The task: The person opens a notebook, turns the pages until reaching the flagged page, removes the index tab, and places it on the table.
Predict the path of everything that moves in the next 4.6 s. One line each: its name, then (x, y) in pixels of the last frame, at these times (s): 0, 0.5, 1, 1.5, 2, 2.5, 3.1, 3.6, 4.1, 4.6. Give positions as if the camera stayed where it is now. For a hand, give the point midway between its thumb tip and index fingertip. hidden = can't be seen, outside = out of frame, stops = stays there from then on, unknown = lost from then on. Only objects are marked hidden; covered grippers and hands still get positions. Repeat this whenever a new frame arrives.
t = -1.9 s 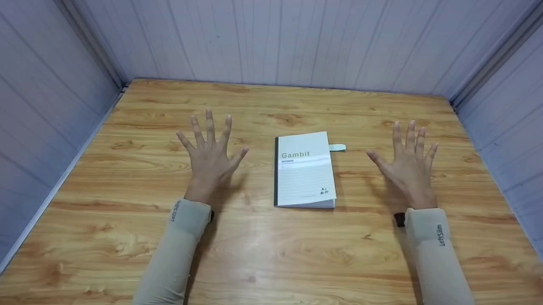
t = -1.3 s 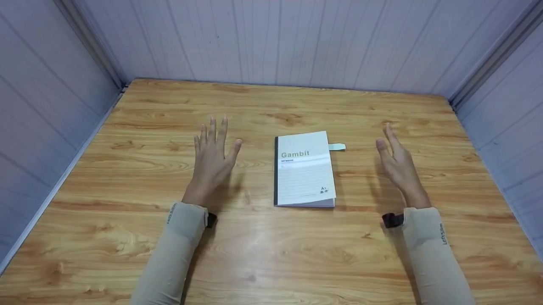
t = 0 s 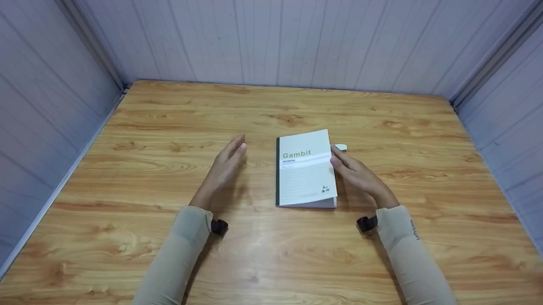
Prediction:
white Gambit notebook: (305, 169) (304, 168) (300, 167) (298, 168) (295, 168) (286, 167) (288, 167) (297, 167) stops
left hand: (241, 138) (246, 137) (252, 133) (261, 136) (265, 145) (251, 153) (247, 171) (253, 178) stops
right hand: (329, 150) (320, 150) (298, 156) (280, 170) (282, 171) (301, 174) (321, 180) (332, 181) stops

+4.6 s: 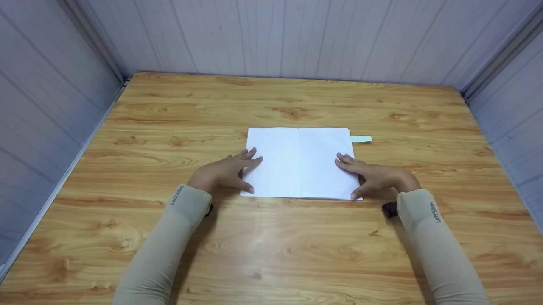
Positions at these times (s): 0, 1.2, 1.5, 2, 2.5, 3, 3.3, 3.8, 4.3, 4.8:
left hand: (256, 172) (256, 172) (262, 171) (297, 171) (321, 177) (332, 184) (333, 185) (331, 181) (328, 161) (317, 148)

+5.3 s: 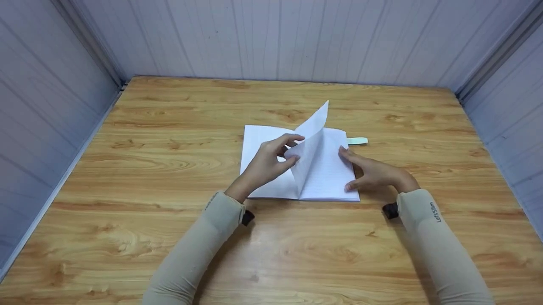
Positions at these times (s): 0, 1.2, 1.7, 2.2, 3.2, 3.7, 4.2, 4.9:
left hand: (298, 147) (261, 162) (255, 174) (254, 171) unknown

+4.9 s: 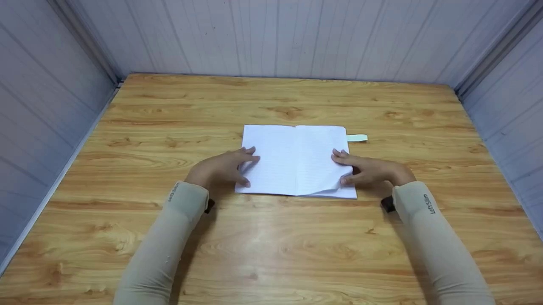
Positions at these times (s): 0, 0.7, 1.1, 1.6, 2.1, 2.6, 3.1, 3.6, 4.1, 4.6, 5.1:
left hand: (252, 169) (283, 167) (309, 172) (327, 181) (325, 181) (325, 176) (321, 163) (307, 148) (290, 140) (275, 140) (265, 143)

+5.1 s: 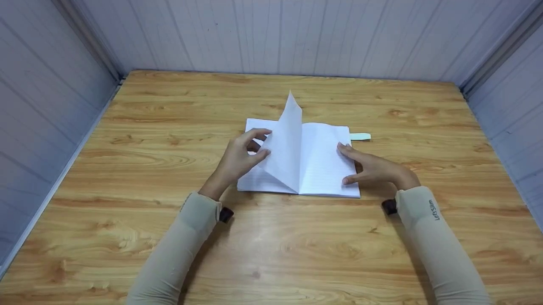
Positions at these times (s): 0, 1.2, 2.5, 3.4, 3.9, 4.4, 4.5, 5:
left hand: (268, 141) (258, 169) (253, 171) (254, 171) unknown

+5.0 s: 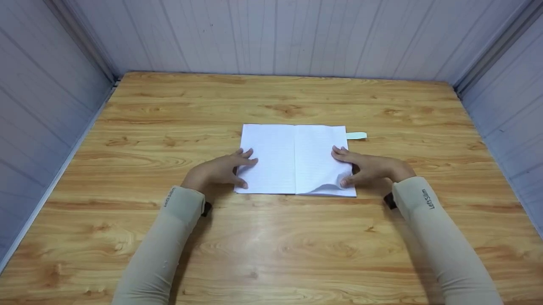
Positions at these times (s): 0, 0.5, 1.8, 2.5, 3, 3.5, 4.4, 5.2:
left hand: (249, 171) (250, 171) (305, 169) (326, 179) (330, 181) (326, 176) (316, 152) (294, 138)

